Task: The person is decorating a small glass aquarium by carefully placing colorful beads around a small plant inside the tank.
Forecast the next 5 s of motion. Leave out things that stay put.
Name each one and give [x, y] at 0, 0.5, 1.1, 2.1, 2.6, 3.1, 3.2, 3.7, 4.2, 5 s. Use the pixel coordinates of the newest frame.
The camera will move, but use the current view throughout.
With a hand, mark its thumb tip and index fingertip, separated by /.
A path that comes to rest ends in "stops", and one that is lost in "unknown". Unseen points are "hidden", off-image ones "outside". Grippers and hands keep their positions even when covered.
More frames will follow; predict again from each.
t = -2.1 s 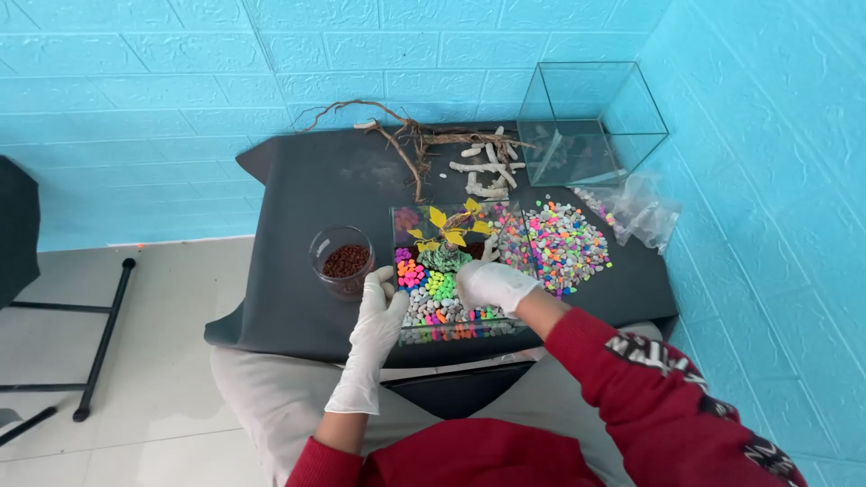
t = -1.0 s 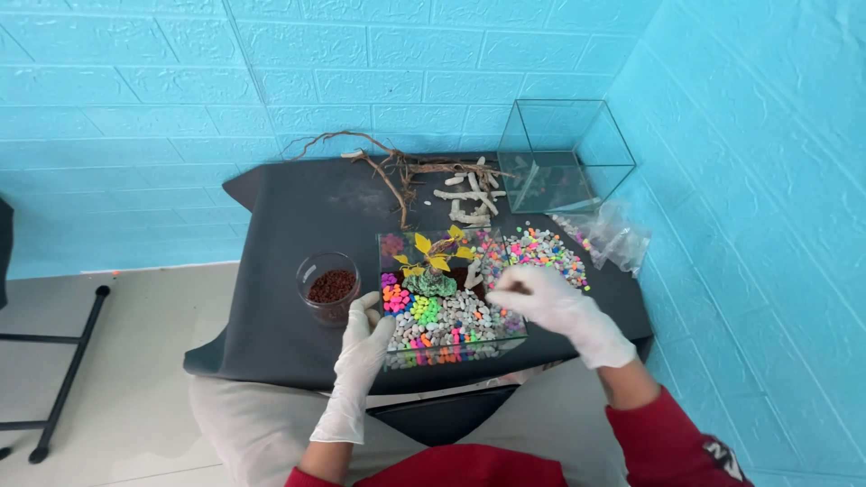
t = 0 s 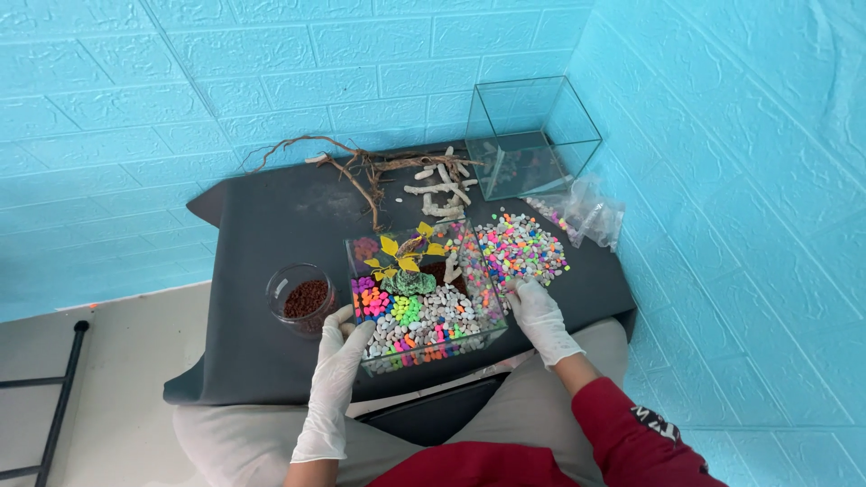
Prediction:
left hand: [368, 323]/[356, 307] [374, 322]/[356, 309] [373, 321]/[356, 309] [373, 319]/[359, 307] [370, 322]/[354, 310] [372, 318]/[359, 304] [372, 318]/[359, 304] [370, 320]/[357, 305] [368, 320]/[359, 306] [417, 317]/[430, 303]
right hand: [511, 294]/[508, 289] [494, 297]/[500, 293] [405, 338]/[402, 336] [393, 354]/[421, 326] [495, 274]/[499, 271] [518, 311]/[517, 299] [519, 309]/[518, 304] [517, 310]/[515, 304] [533, 312]/[525, 304] [441, 313]/[433, 301]

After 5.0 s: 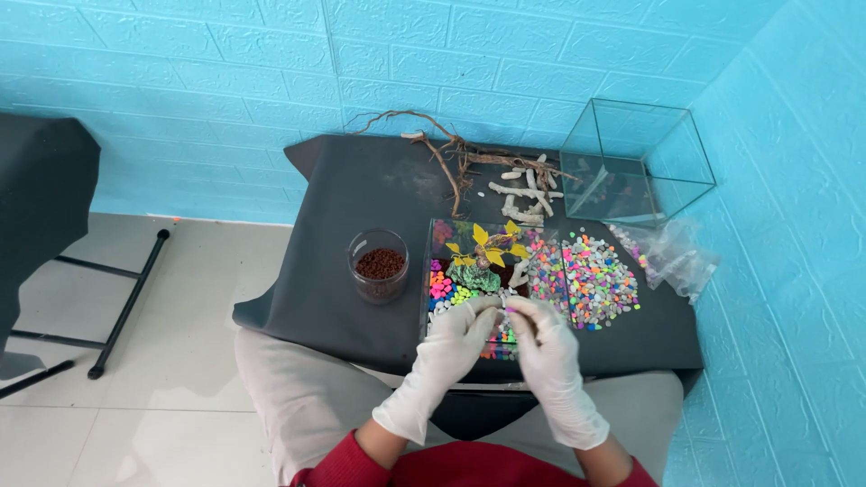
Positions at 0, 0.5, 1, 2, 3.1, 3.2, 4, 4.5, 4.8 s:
left hand: [491, 312]/[505, 302] [483, 314]/[487, 305] [468, 307]/[467, 309] [463, 322]/[464, 323] [495, 305]/[481, 311] [493, 305]/[481, 311] [530, 303]/[533, 298] [528, 315]/[526, 311] [503, 340]/[500, 326]
right hand: [514, 315]/[508, 301] [505, 309]/[501, 302] [484, 331]/[506, 311] [501, 306]/[502, 314] [581, 326]/[582, 318] [581, 333]/[581, 322] [561, 304]/[570, 294] [586, 304]/[600, 297] [589, 320]/[605, 312]

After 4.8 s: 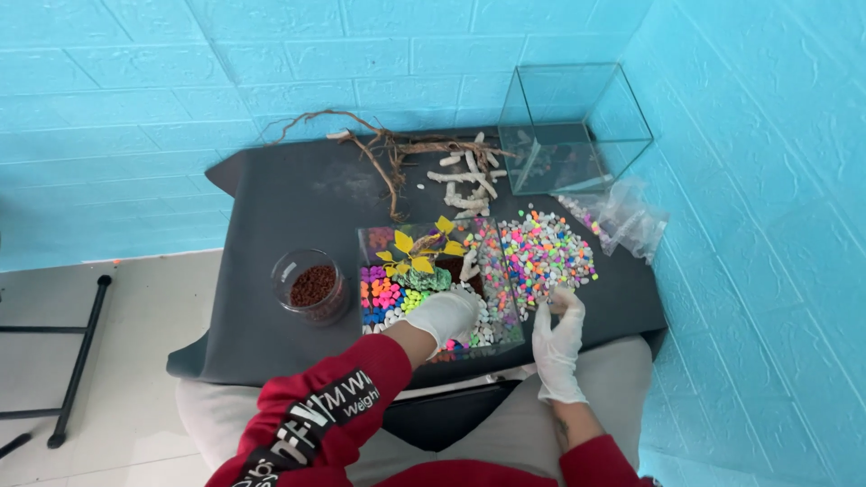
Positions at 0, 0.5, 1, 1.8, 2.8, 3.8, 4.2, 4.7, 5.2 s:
left hand: [466, 333]/[463, 319] [464, 344]/[461, 330] [494, 325]/[464, 315] [498, 305]/[472, 307] [512, 278]/[502, 274] [466, 344]/[462, 336] [476, 329]/[469, 321] [475, 328]/[468, 326] [496, 309]/[491, 300]
right hand: [544, 302]/[558, 291] [540, 304]/[551, 290] [541, 291]/[545, 276] [521, 291]/[522, 290] [533, 284]/[534, 275] [532, 291]/[538, 282] [519, 304]/[525, 286] [520, 312]/[527, 287] [522, 329]/[522, 320]

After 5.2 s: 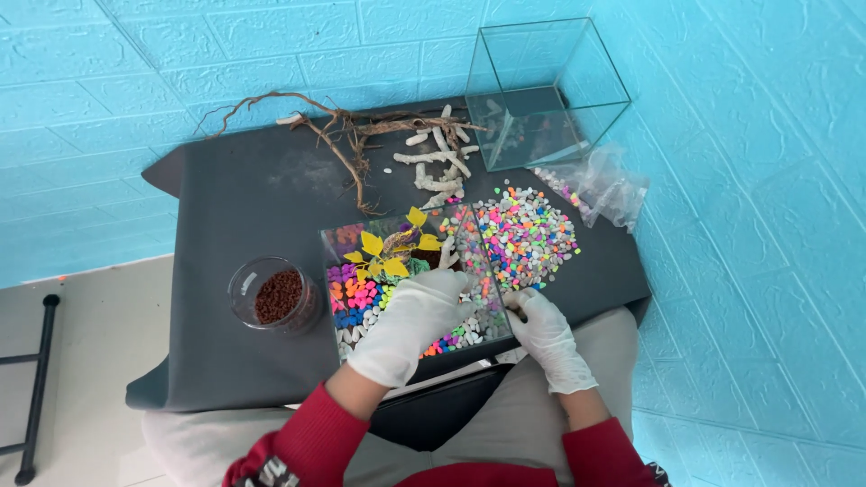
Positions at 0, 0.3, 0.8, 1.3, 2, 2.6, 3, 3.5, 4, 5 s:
small orange bead: hidden [455, 302] [479, 293] [479, 291] hidden hidden hidden hidden hidden hidden
left hand: [474, 303]/[468, 292] [467, 308]/[463, 299] [476, 299]/[487, 282] [479, 299]/[483, 283] [463, 312]/[461, 310] [447, 345]/[443, 331] [456, 322]/[449, 319] [475, 298]/[470, 293] [498, 295]/[503, 282] [455, 326]/[452, 316]
right hand: [503, 312]/[503, 303] [508, 308]/[504, 305] [529, 276]/[529, 271] [485, 296]/[485, 288] [515, 287]/[516, 271] [519, 284]/[518, 268] [508, 291]/[505, 283] [501, 306]/[500, 300] [499, 296]/[507, 283] [514, 285]/[517, 265]

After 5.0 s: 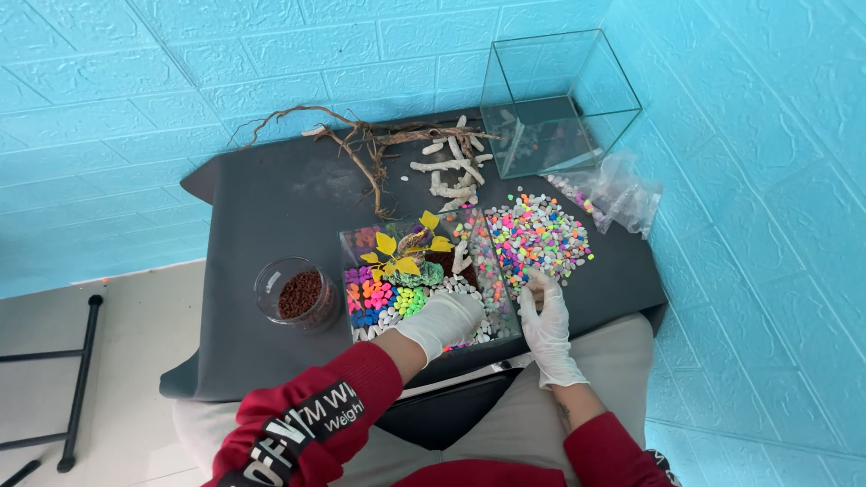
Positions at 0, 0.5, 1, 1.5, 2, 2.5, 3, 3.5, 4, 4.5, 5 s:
left hand: [469, 329]/[466, 320] [465, 343]/[460, 328] [472, 347]/[461, 330] [498, 273]/[496, 270] [504, 273]/[507, 264] [476, 318]/[462, 306] [459, 335]/[452, 322] [461, 343]/[444, 319] [478, 290]/[466, 288] [483, 270]/[474, 261] [488, 267]/[477, 252]
right hand: [527, 289]/[530, 269] [510, 306]/[510, 301] [503, 312]/[515, 302] [532, 277]/[533, 274] [518, 284]/[513, 274] [521, 281]/[520, 273] [523, 284]/[520, 275] [535, 277]/[531, 270] [532, 284]/[533, 279] [525, 292]/[529, 283] [518, 290]/[524, 282]

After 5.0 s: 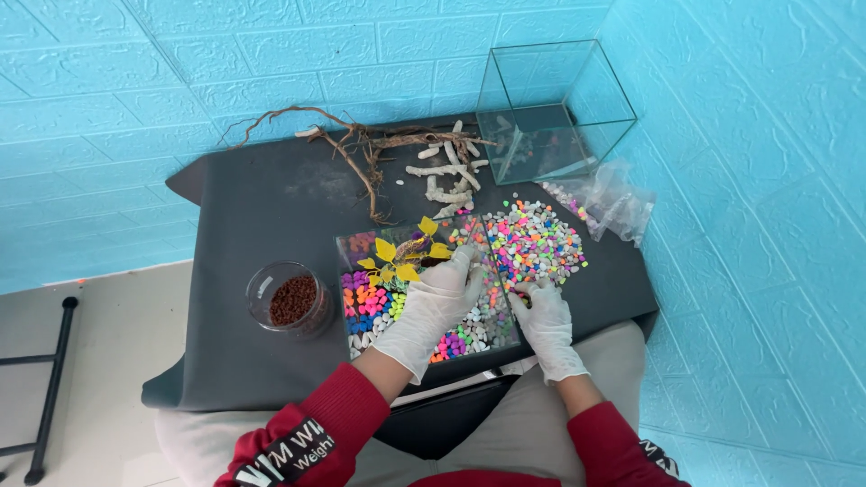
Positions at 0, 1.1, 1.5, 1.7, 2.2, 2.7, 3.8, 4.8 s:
left hand: [484, 275]/[473, 260] [492, 272]/[500, 269] [468, 339]/[444, 326] [473, 328]/[456, 323] [471, 341]/[458, 328] [476, 329]/[462, 320] [495, 275]/[509, 274] [458, 343]/[449, 328]
right hand: [511, 297]/[517, 289] [509, 282]/[505, 272] [513, 299]/[513, 283] [512, 297]/[512, 283] [515, 296]/[515, 284] [512, 314]/[512, 309] [507, 281]/[510, 275] [520, 292]/[519, 284]

